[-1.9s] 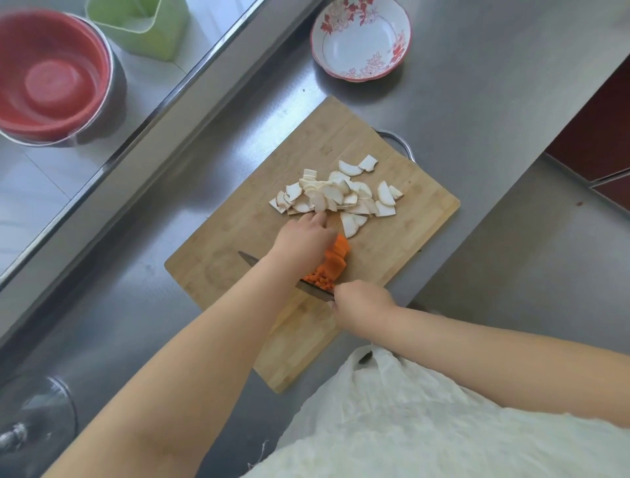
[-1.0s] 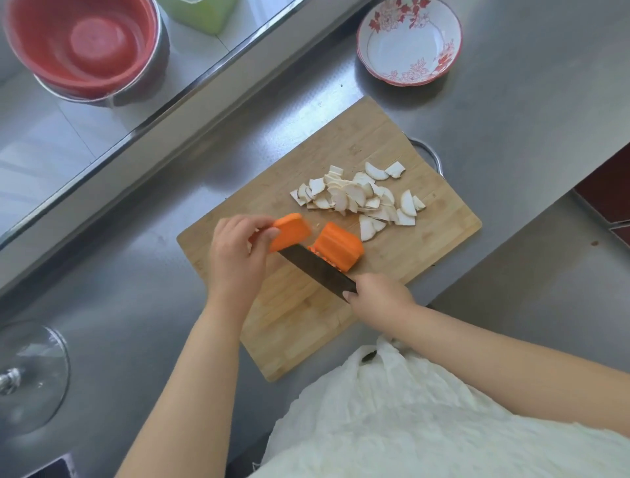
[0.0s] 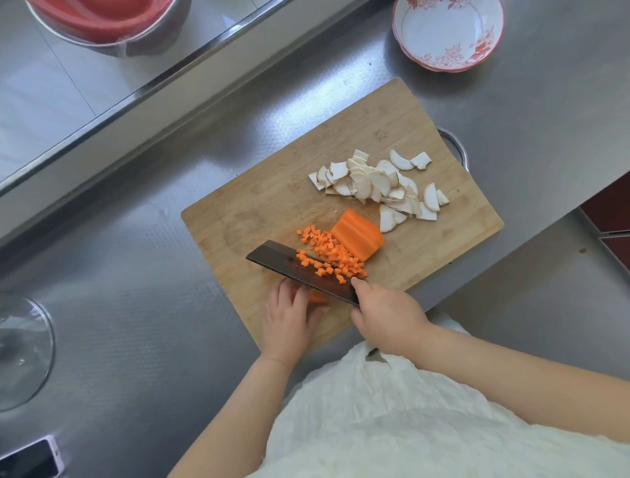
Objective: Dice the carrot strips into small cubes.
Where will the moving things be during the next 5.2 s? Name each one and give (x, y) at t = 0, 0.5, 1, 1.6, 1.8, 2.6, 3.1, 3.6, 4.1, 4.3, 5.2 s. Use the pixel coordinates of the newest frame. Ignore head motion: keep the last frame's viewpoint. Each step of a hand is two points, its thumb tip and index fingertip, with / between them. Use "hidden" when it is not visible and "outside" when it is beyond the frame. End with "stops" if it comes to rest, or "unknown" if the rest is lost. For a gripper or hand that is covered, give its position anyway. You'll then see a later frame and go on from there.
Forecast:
dark-bladed cleaver: (300, 271) (326, 277) (335, 279) (327, 289) (327, 284) (303, 261) (294, 277) (293, 277) (296, 273) (299, 276) (291, 275)
carrot slab cut into strips: (315, 298) (316, 297) (316, 297) (316, 297) (316, 297) (314, 287) (311, 283) (311, 282) (312, 282) (320, 284) (311, 284)
pile of diced carrot: (331, 254) (339, 253) (345, 257) (313, 233) (334, 251) stops
left hand: (325, 303)/(306, 291) (326, 240)/(315, 247) (346, 236)/(332, 254) (363, 263)/(360, 274) (353, 234)/(356, 241) (305, 279)/(303, 282) (315, 284)/(310, 290) (314, 283)/(310, 290) (313, 290)/(312, 288) (308, 263)/(307, 259) (304, 288)/(298, 291)
right hand: (350, 299)/(349, 278) (353, 294)/(354, 276) (367, 292)/(367, 268) (366, 296)/(367, 273) (364, 297)/(364, 273) (355, 283)/(344, 272) (350, 291)/(340, 284) (364, 289)/(354, 287) (369, 291)/(360, 295) (369, 291)/(360, 295) (354, 290)/(352, 296)

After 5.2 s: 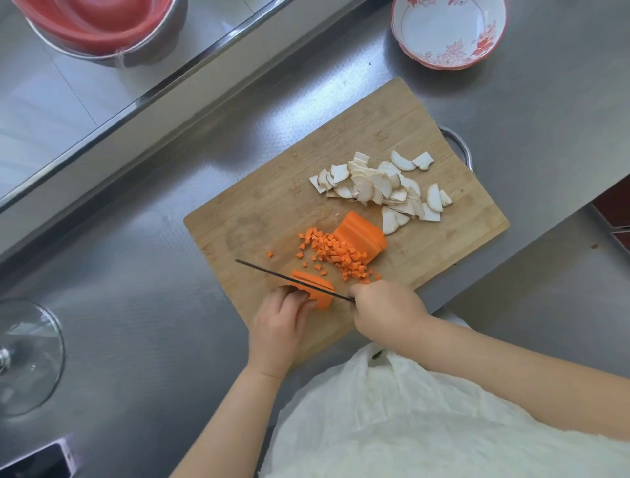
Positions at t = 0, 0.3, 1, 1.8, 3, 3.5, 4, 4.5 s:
dark-bladed cleaver: (293, 280) (294, 287) (296, 286) (330, 299) (293, 293) (294, 291) (294, 292) (313, 299)
carrot slab cut into strips: (313, 289) (312, 289) (312, 288) (322, 303) (310, 291) (311, 290) (314, 298) (314, 298)
left hand: (306, 293)/(300, 296) (307, 294)/(303, 292) (305, 291)/(302, 296) (341, 257)/(323, 274) (300, 299)/(304, 307) (301, 298)/(303, 305) (314, 304)/(309, 329) (347, 276)/(321, 278)
right hand: (357, 295)/(355, 300) (360, 300)/(356, 303) (367, 301)/(360, 304) (369, 305)/(361, 309) (359, 311)/(352, 314) (367, 313)/(355, 313) (369, 315)/(357, 317) (365, 315)/(355, 312)

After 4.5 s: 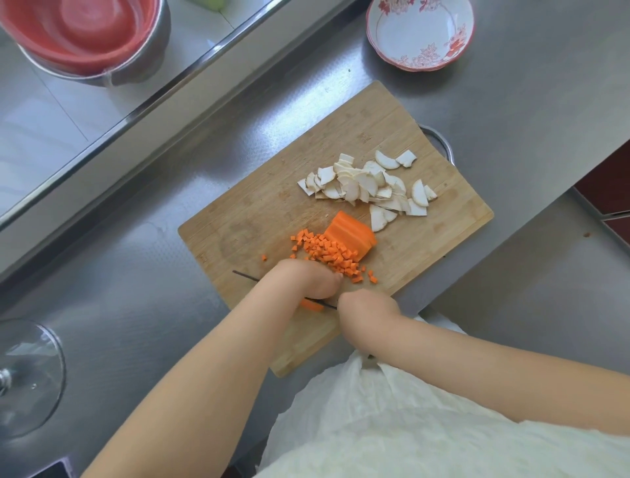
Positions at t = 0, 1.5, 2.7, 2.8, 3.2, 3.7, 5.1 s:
dark-bladed cleaver: (307, 298) (291, 299) (289, 295) (293, 292) (293, 303) (308, 294) (291, 277)
carrot slab cut into strips: (311, 305) (303, 291) (304, 292) (306, 291) (305, 294) (305, 294) (287, 302)
left hand: (339, 274)/(315, 278) (293, 304)/(300, 305) (294, 302)/(299, 309) (295, 302)/(299, 309) (272, 250)/(277, 266) (313, 219)/(306, 231) (302, 307)/(266, 286)
right hand: (358, 310)/(349, 308) (355, 315)/(349, 318) (360, 317)/(354, 321) (358, 315)/(356, 319) (360, 320)/(352, 321) (353, 315)/(352, 323) (336, 297)/(347, 306)

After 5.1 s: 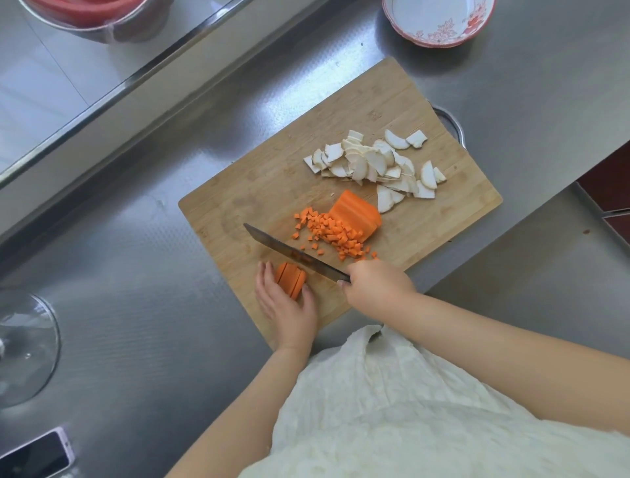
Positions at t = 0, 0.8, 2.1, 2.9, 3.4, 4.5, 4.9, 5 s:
dark-bladed cleaver: (295, 254) (309, 246) (306, 244) (294, 261) (300, 263) (290, 271) (290, 268) (294, 261)
carrot slab cut into strips: (289, 280) (297, 271) (302, 266) (302, 271) (304, 275) (301, 279) stops
left hand: (304, 286)/(269, 263) (306, 281)/(286, 261) (309, 270)/(305, 272) (305, 269)/(300, 274) (306, 272)/(302, 274) (301, 276)/(296, 280) stops
right hand: (340, 275)/(350, 286) (350, 271)/(363, 283) (347, 274)/(356, 281) (366, 290)/(358, 294) (359, 289)/(360, 297) (359, 296)/(358, 303) (362, 296)/(355, 300) (352, 290)/(354, 295)

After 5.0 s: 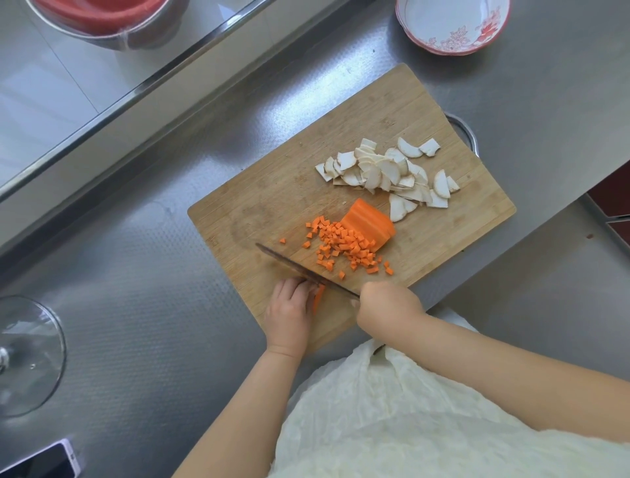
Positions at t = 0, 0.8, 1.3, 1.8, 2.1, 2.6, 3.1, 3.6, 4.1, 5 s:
dark-bladed cleaver: (306, 271) (301, 282) (313, 261) (304, 288) (302, 276) (297, 288) (295, 284) (301, 286) (295, 287) (293, 291)
carrot slab cut into strips: (315, 294) (313, 294) (311, 294) (312, 296) (312, 299) (310, 300) (311, 301) (312, 303) stops
left hand: (314, 286)/(310, 288) (310, 288)/(304, 292) (312, 292)/(307, 294) (310, 294)/(304, 294) (310, 294)/(306, 294) (311, 297)/(304, 300) (309, 298)/(303, 298) (311, 301)/(307, 302) (308, 302)/(305, 300) (304, 306)/(304, 303)
right hand: (366, 301)/(368, 307) (378, 312)/(374, 321) (352, 296)/(362, 307) (379, 318)/(377, 326) (360, 308)/(363, 313) (362, 311)/(361, 321) (358, 312)/(358, 317) (352, 311)/(364, 324) (365, 318)/(358, 322) (363, 324)/(362, 334)

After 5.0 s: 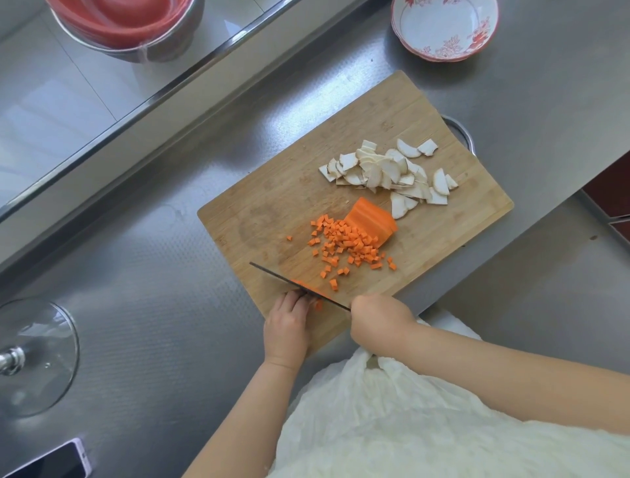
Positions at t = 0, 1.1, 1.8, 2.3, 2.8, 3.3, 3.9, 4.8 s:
dark-bladed cleaver: (299, 286) (308, 267) (303, 290) (292, 279) (299, 305) (342, 239) (378, 269) (412, 209)
pile of diced carrot: (348, 242) (348, 242) (348, 242) (348, 242) (348, 242) (363, 234) (365, 226) (383, 236)
left hand: (310, 301)/(310, 299) (308, 306)/(309, 305) (309, 304)/(304, 304) (307, 307)/(306, 305) (280, 319)/(281, 321) (271, 273)/(277, 266) (382, 255)/(386, 261) (304, 154)/(313, 141)
right hand: (368, 316)/(367, 325) (339, 301)/(352, 308) (351, 318)/(362, 329) (335, 308)/(345, 315) (342, 326)/(355, 333) (371, 270)/(380, 279) (415, 264)/(405, 244) (470, 226)/(453, 213)

